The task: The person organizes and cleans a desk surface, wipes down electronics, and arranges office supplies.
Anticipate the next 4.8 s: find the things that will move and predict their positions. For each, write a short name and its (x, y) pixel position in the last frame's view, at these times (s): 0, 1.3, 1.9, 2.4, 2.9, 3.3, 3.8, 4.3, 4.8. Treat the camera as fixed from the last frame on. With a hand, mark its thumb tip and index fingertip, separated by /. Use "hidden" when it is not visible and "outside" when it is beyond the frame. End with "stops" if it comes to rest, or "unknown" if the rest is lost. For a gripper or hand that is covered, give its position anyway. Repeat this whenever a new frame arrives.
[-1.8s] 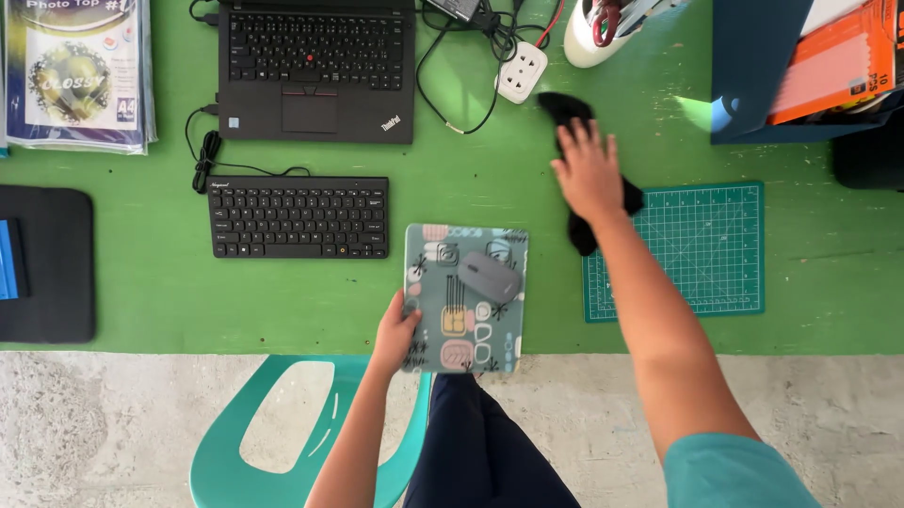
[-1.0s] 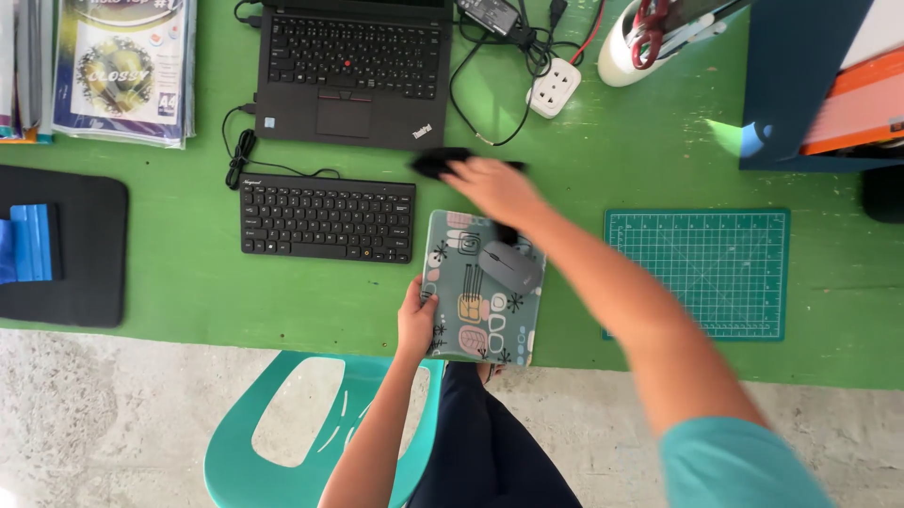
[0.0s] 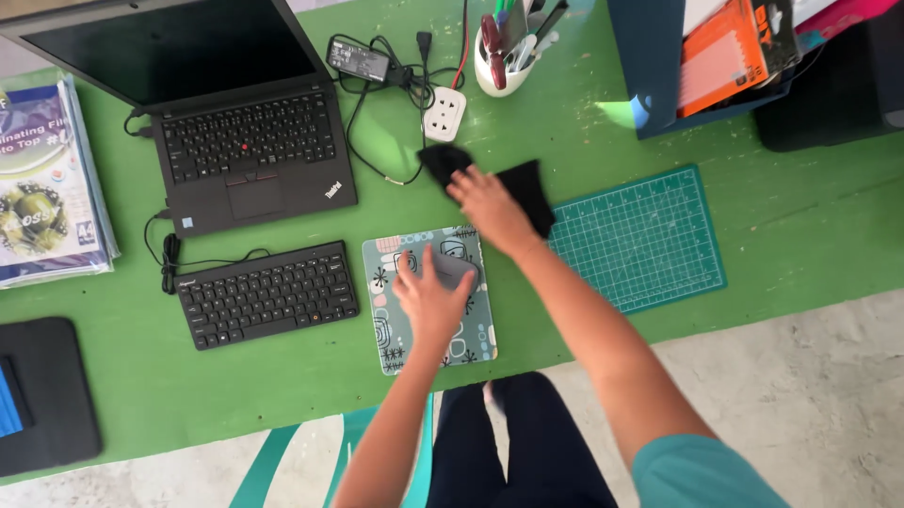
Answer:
black cleaning cloth: (492, 186) (576, 138) (656, 196) (677, 202) (741, 230) (796, 253) (623, 173) (565, 176) (526, 80)
gray computer mouse: (452, 271) (428, 303) stops
green cutting mat: (633, 243) (635, 268) (495, 258) (526, 239) (570, 241) (573, 273) (596, 286) stops
white pen cup with stationery: (503, 62) (503, 62) (503, 62) (503, 62) (503, 62) (503, 62) (503, 62) (520, 82) (491, 54)
left hand: (471, 280)/(430, 250) (576, 274)/(551, 264) (411, 273)/(410, 266) (434, 260)/(442, 256) (481, 246)/(486, 245) (499, 260)/(494, 256) (539, 250)/(514, 207) (574, 86)/(509, 34) (544, 54)/(522, 36)
right hand: (465, 211)/(452, 185) (546, 156)/(566, 114) (645, 242)/(656, 207) (672, 234)/(667, 207) (572, 335)/(572, 316) (796, 266)/(791, 240) (631, 181)/(621, 156) (531, 195)/(518, 164) (506, 99)/(506, 70)

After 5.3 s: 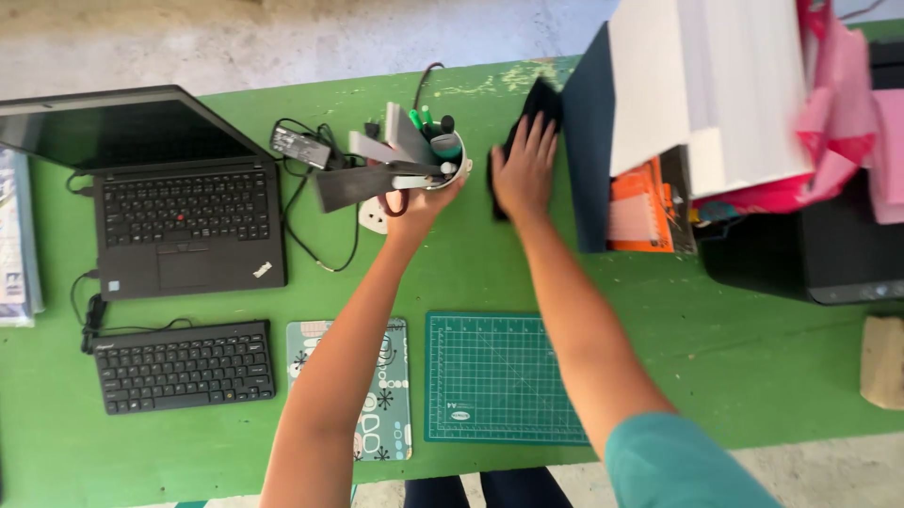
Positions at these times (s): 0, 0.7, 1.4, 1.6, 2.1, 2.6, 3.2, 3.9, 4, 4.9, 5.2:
black cleaning cloth: (523, 141) (537, 283) (418, 198) (391, 158) (381, 265) (539, 263) (644, 310) (669, 379) (677, 360) (700, 418) (777, 403)
white pen cup with stationery: (438, 161) (502, 159) (477, 167) stops
white power strip: (373, 214) (373, 214) (355, 178) (343, 153) (361, 171) (368, 189) (408, 223) stops
left hand: (460, 181)/(436, 156) (517, 193)/(461, 141) (369, 192)/(337, 159) (349, 168)/(324, 134) (373, 189)/(343, 157) (392, 216)/(357, 181) (576, 361)/(568, 323) (613, 355)/(598, 325) (633, 359)/(619, 327) (650, 368)/(636, 335) (644, 372)/(631, 342)
right hand: (495, 148)/(527, 117) (530, 287)/(518, 261) (377, 214)/(386, 176) (353, 163)/(353, 128) (354, 286)/(338, 258) (517, 278)/(526, 243) (643, 310)/(635, 286) (662, 385)/(675, 355) (674, 371)/(684, 341) (705, 435)/(700, 406) (787, 415)/(784, 386)

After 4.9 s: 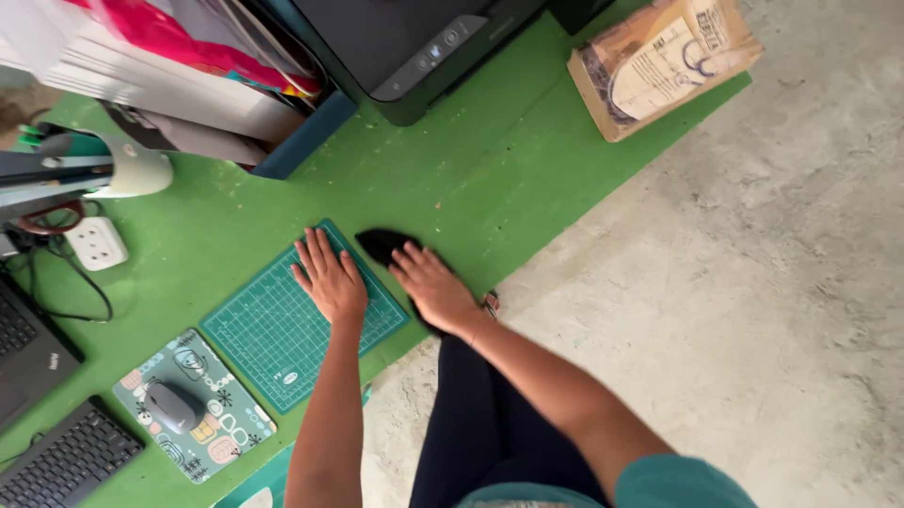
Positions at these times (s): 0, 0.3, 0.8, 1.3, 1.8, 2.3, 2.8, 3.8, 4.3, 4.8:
black cleaning cloth: (407, 268) (481, 217) (503, 189) (567, 168) (585, 151) (611, 139) (568, 131) outside (511, 10) outside
tan Bible book: (664, 62) (664, 62) (664, 62) (674, 104) (681, 95) (543, 180) (469, 240) (502, 205) stops
folded pink cloth: hidden outside outside outside outside outside outside outside outside (311, 100)
left hand: (341, 250)/(315, 228) (341, 256)/(317, 236) (451, 211)/(456, 172) (642, 113)/(639, 68) (693, 78)/(653, 45) (548, 201)/(522, 188) (462, 259)/(448, 258) outside outside (348, 70)/(317, 69)
right hand: (415, 280)/(394, 258) (489, 222)/(466, 199) (503, 210)/(484, 193) (565, 187)/(560, 161) (732, 103)/(723, 98) (641, 159)/(628, 130) (572, 150)/(544, 132) outside outside outside

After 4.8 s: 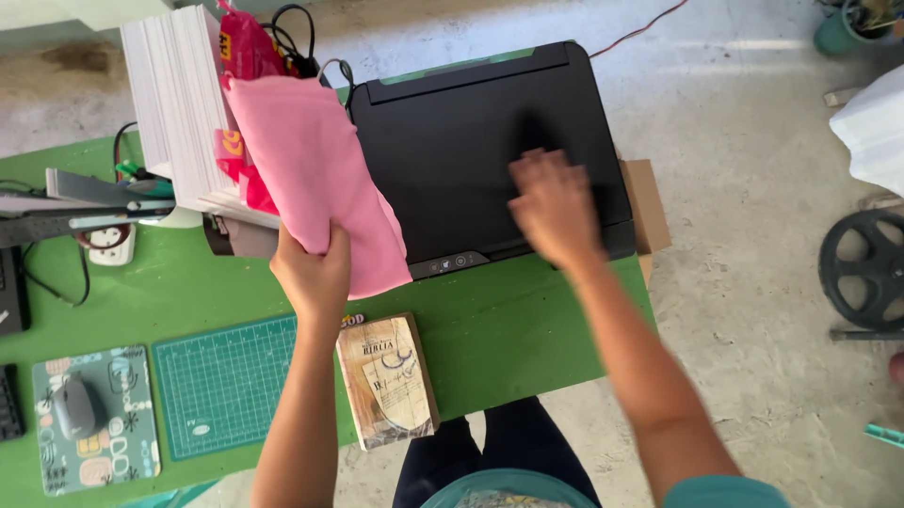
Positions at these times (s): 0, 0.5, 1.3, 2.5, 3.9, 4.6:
black cleaning cloth: (542, 169) (436, 185) (512, 67) (590, 191) (412, 320) (514, 297)
tan Bible book: (387, 380) (387, 380) (387, 380) (387, 380) (342, 389) (390, 375)
folded pink cloth: (318, 183) (277, 254) (298, 262) (430, 165) (386, 188) (386, 188)
left hand: (333, 220)/(312, 206) (286, 295)/(264, 284) (293, 299)/(276, 288) (405, 221)/(356, 181) (340, 356)/(296, 342) (379, 358)/(345, 355)
right hand: (512, 204)/(517, 166) (399, 220)/(404, 176) (472, 88)/(489, 53) (548, 201)/(557, 169) (407, 318)/(420, 284) (515, 307)/(542, 283)

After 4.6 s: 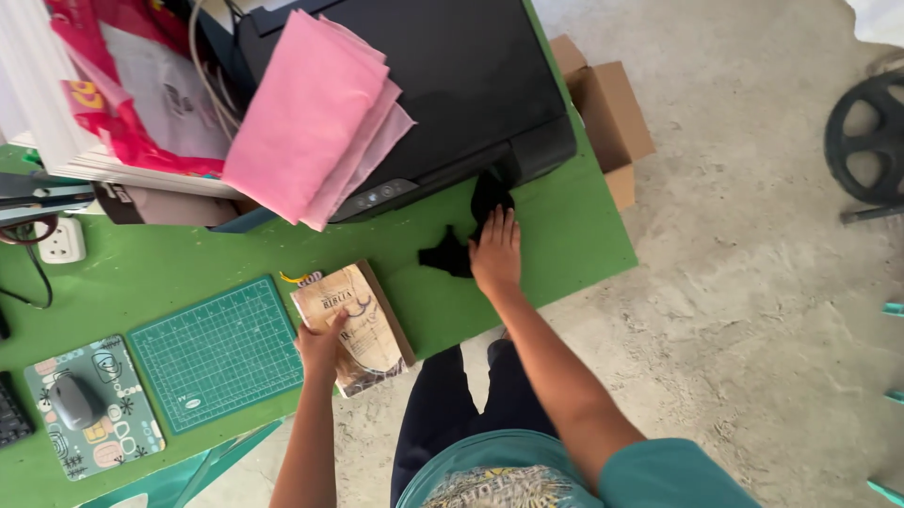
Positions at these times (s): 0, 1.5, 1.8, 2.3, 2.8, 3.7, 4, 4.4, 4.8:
black cleaning cloth: (473, 233) (602, 195) (656, 116) (594, 193) (560, 144) (505, 57) outside outside (537, 76)
tan Bible book: (353, 327) (481, 294) (482, 296) (480, 290) (509, 297) (526, 263) (519, 279) stops
left hand: (345, 315)/(316, 318) (487, 280)/(453, 273) (493, 281)/(462, 273) (493, 272)/(467, 256) (528, 278)/(515, 239) (556, 227)/(577, 206) (569, 124)/(584, 109) (514, 57)/(477, 19) (536, 57)/(496, 31)
right hand: (470, 241)/(494, 211) (607, 212)/(594, 199) (669, 146)/(660, 124) (591, 224)/(578, 202) (549, 184)/(544, 154) (493, 107)/(478, 65) outside (429, 24)/outside (542, 78)/(538, 51)

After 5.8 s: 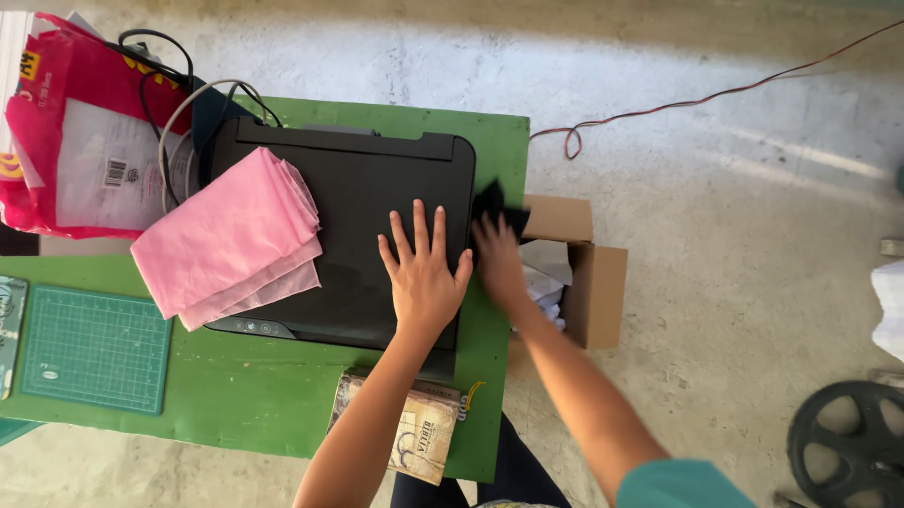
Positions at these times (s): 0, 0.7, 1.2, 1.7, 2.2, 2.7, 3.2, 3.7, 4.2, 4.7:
black cleaning cloth: (496, 219) (480, 289) (488, 281) (444, 387) (292, 430) (222, 428) (52, 458) outside (23, 409) (35, 402)
green cutting mat: (96, 349) (96, 349) (96, 349) (96, 349) (96, 349) (96, 349) (96, 349) (96, 349) (80, 318) (128, 304)
folded pink cloth: (230, 237) (230, 237) (214, 236) (388, 225) (420, 173) stops
left hand: (465, 251)/(437, 209) (452, 270)/(424, 230) (212, 271)/(175, 244) (337, 297)/(337, 255) (247, 378)/(247, 367) (192, 435)/(231, 412) outside/(22, 443) outside (1, 402)/outside (11, 398)/(16, 359)
right hand: (482, 253)/(475, 218) (484, 324)/(470, 300) (493, 298)/(485, 273) (444, 409)/(452, 385) (315, 446)/(299, 420) (232, 430)/(212, 428) (80, 424)/(73, 422) outside (69, 381)/(77, 342) (129, 338)/(165, 326)

